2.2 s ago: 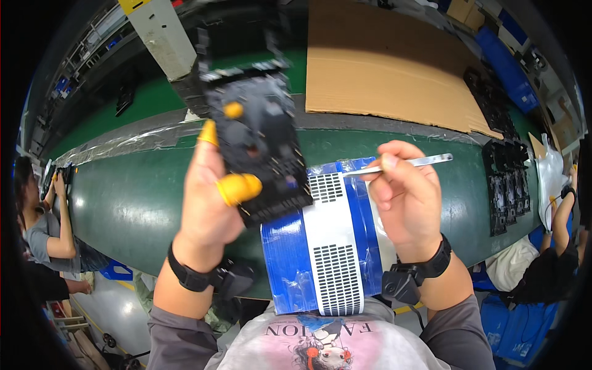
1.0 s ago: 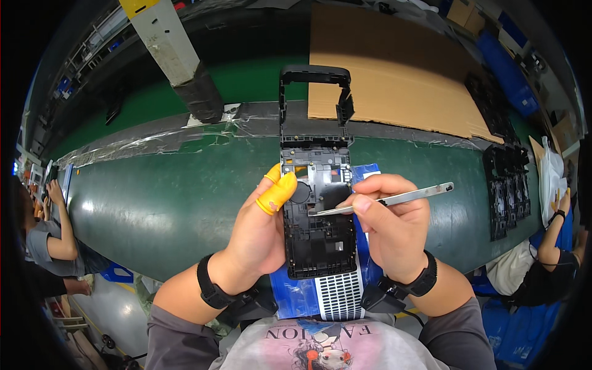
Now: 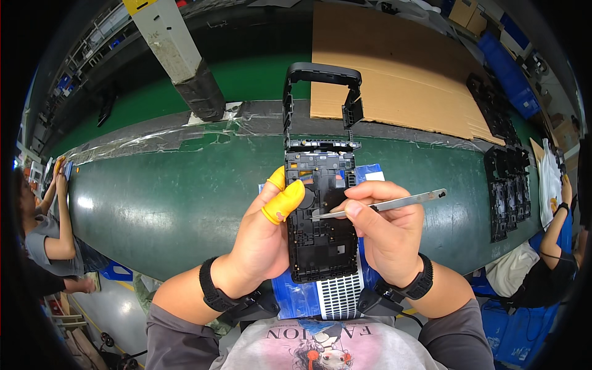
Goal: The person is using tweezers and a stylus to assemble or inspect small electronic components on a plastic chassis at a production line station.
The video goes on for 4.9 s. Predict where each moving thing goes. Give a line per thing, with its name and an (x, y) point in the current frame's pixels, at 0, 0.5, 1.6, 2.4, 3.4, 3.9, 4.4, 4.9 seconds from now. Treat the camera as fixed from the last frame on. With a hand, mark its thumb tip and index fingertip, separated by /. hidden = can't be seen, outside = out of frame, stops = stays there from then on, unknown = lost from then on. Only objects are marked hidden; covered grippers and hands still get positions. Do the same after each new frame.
metal tweezers: (381, 205) (380, 204) (422, 173) (422, 177) (488, 232) (347, 278) (378, 241) (404, 205)
black plastic chassis: (321, 183) (320, 183) (270, 207) (157, 98) stops
black plastic chassis: (497, 196) (497, 196) (497, 196) (497, 196) (497, 196) (322, 154) (299, 145) (259, 149)

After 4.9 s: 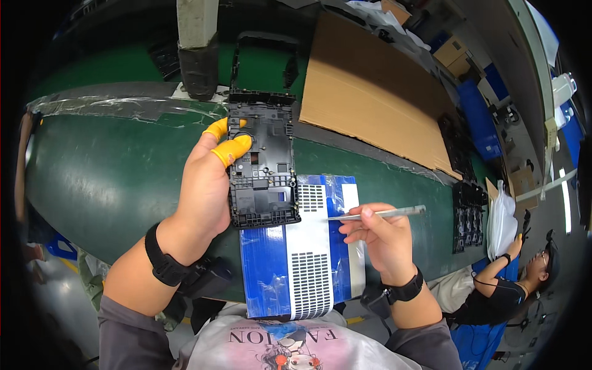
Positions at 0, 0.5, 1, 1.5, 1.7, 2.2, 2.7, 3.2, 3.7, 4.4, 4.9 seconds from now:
metal tweezers: (377, 215) (373, 195) (382, 187) (376, 184) (378, 185) hidden hidden hidden hidden hidden (368, 193)
black plastic chassis: (263, 139) (276, 154) (301, 131) (294, 131) (292, 132) (301, 130) (296, 125) (297, 129) (303, 136) (306, 132) (292, 147)
left hand: (243, 138)/(250, 121) (243, 139)/(242, 122) (271, 142)/(271, 121) (275, 146)/(275, 128) (271, 147)/(272, 130) (270, 144)/(272, 126) (270, 142)/(271, 121) (270, 145)/(272, 126) (279, 149)/(280, 130) (279, 148)/(279, 127) (255, 133)/(252, 131)
right hand: (365, 210)/(353, 208) (363, 191)/(355, 187) (382, 178)/(366, 176) (389, 181)/(376, 171) (382, 185)/(373, 173) (385, 186)/(377, 172) (380, 184)/(370, 174) (377, 185)/(368, 175) (378, 184)/(368, 175) (375, 182)/(365, 174) (372, 188)/(364, 184)

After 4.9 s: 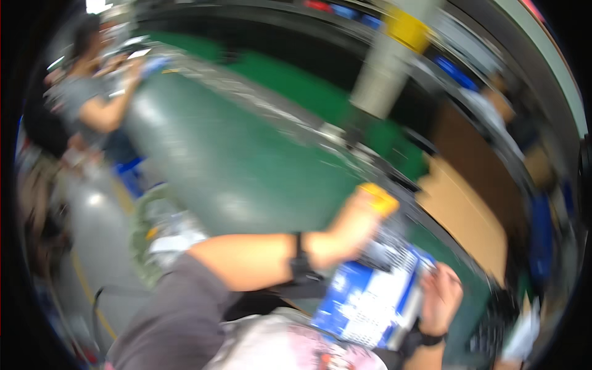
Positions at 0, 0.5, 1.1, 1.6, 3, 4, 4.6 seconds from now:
metal tweezers: (438, 274) (437, 278) (435, 276) (442, 271) hidden (449, 280) (433, 274)
black plastic chassis: (393, 217) (399, 205) (402, 209) (404, 217) (409, 240) (405, 202) (403, 208)
left hand: (389, 199)/(386, 196) (390, 195)/(395, 189) (392, 199)/(396, 189) (395, 209)/(401, 199) (402, 232)/(407, 223) (395, 238)/(398, 183) (393, 200)/(397, 186)
right hand: (443, 271)/(438, 266) (423, 270)/(423, 268) (421, 270)/(420, 266) (433, 267)/(433, 257) unknown

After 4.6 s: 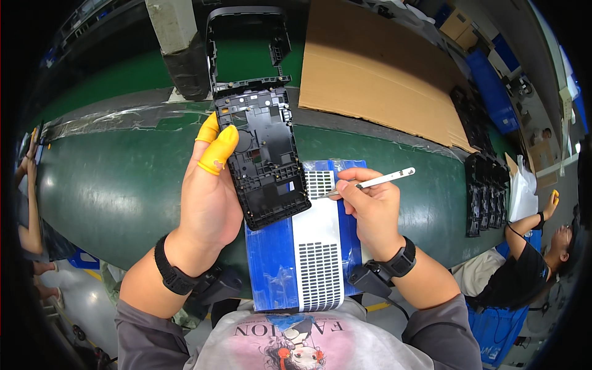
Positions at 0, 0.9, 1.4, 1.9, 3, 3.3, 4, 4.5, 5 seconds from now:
metal tweezers: (370, 183) (351, 185) (355, 186) hidden (412, 146) (445, 181) (470, 263) (448, 262) (424, 226)
black plastic chassis: (258, 129) (290, 169) (292, 164) (292, 164) (283, 146) hidden hidden hidden hidden
black plastic chassis: (474, 196) (474, 196) (474, 196) (474, 196) hidden hidden (491, 207) (483, 170) (289, 127)
left hand: (230, 130)/(238, 107) (268, 157)/(280, 145) (270, 161)/(278, 141) (270, 163)/(278, 141) (293, 145)/(292, 107) (271, 36)/(251, 39) (477, 204)/(460, 199) (449, 142)/(451, 131) (254, 123)/(268, 103)
right hand: (343, 184)/(341, 176) (327, 186)/(325, 169) (326, 188)/(322, 169) unknown

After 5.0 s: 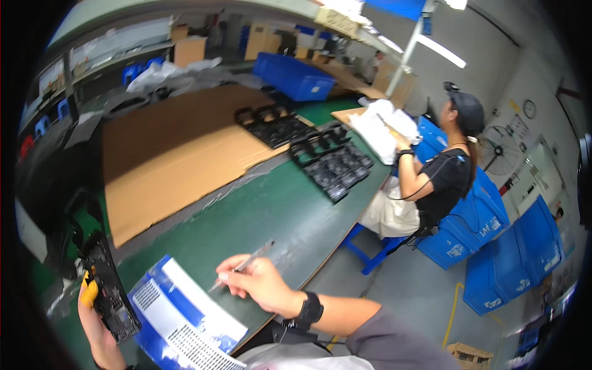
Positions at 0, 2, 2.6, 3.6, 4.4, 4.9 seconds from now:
metal tweezers: (242, 265) (158, 284) (174, 259) (158, 271) (160, 274) (162, 269)
black plastic chassis: (104, 273) (79, 300) (74, 289) (88, 297) (98, 297) (99, 296)
left hand: (95, 279)/(96, 260) (108, 291)/(107, 270) (122, 308)/(86, 265) (106, 287)/(105, 268) (118, 291)/(119, 271) (124, 295)/(117, 270)
right hand: (227, 272)/(221, 271) (148, 295)/(142, 286) (160, 271)/(156, 264) (147, 280)/(142, 270) (147, 285)/(142, 274) (150, 276)/(146, 266)

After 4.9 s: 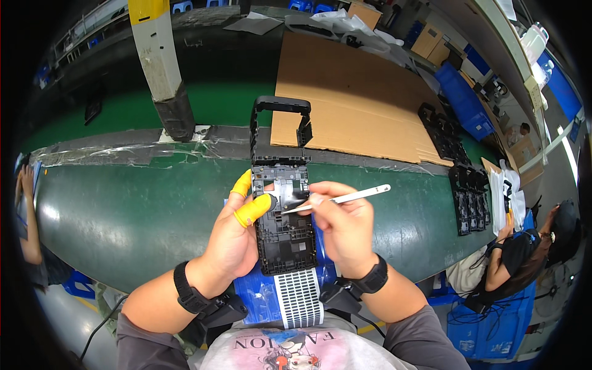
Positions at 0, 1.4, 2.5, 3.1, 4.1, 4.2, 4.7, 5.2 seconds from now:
metal tweezers: (338, 200) (449, 230) (373, 175) (366, 187) (367, 179) (367, 182) (396, 188) (358, 206)
black plastic chassis: (282, 192) hidden (118, 104) stops
black plastic chassis: (460, 202) (471, 205) (221, 164) (213, 161) (235, 164) (231, 167) (221, 167) (239, 161)
left hand: (267, 200)/(265, 168) (246, 173)/(250, 147) (240, 150)/(231, 132) (220, 147)/(221, 133) (236, 148)/(236, 136) (233, 149)/(234, 138) (226, 148)/(223, 135) (208, 156)/(214, 137)
right hand: (318, 199)/(315, 186) (457, 234)/(458, 231) (385, 163)/(361, 167) (355, 183)/(343, 184) (372, 175)/(359, 170) (371, 176)/(358, 172) (388, 182)/(373, 180) (339, 205)/(337, 201)

